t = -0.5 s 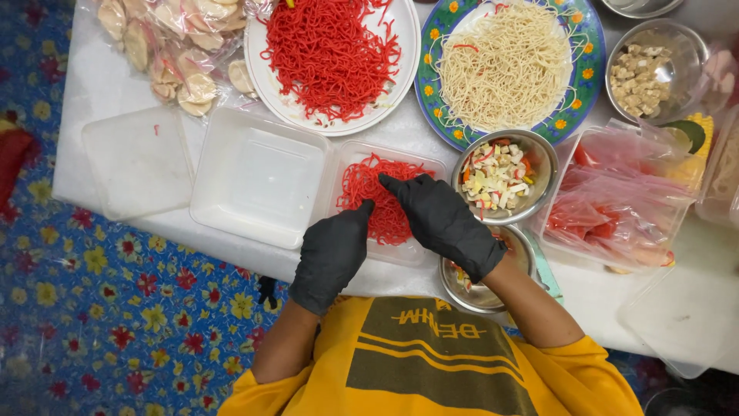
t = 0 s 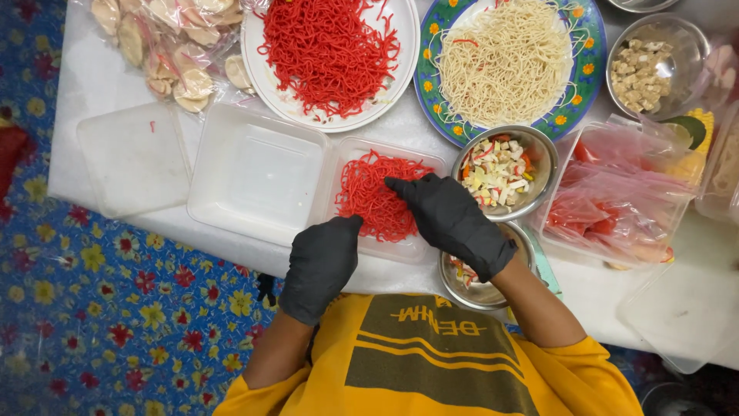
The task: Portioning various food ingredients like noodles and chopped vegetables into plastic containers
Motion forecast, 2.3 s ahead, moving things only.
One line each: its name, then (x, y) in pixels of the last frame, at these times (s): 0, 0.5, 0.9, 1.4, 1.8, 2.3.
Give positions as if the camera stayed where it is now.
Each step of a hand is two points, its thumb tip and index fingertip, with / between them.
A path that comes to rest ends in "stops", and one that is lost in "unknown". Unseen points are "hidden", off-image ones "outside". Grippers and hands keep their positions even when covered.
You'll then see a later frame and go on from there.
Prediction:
left hand: (362, 245)/(365, 209) (373, 236)/(389, 199) (379, 219)/(391, 183) (392, 206)/(409, 170) (400, 216)/(417, 184) (373, 222)/(391, 185)
right hand: (418, 207)/(393, 178) (453, 190)/(440, 167) (462, 198)/(450, 177) (464, 201)/(455, 180) (461, 199)/(451, 179) (453, 202)/(444, 183)

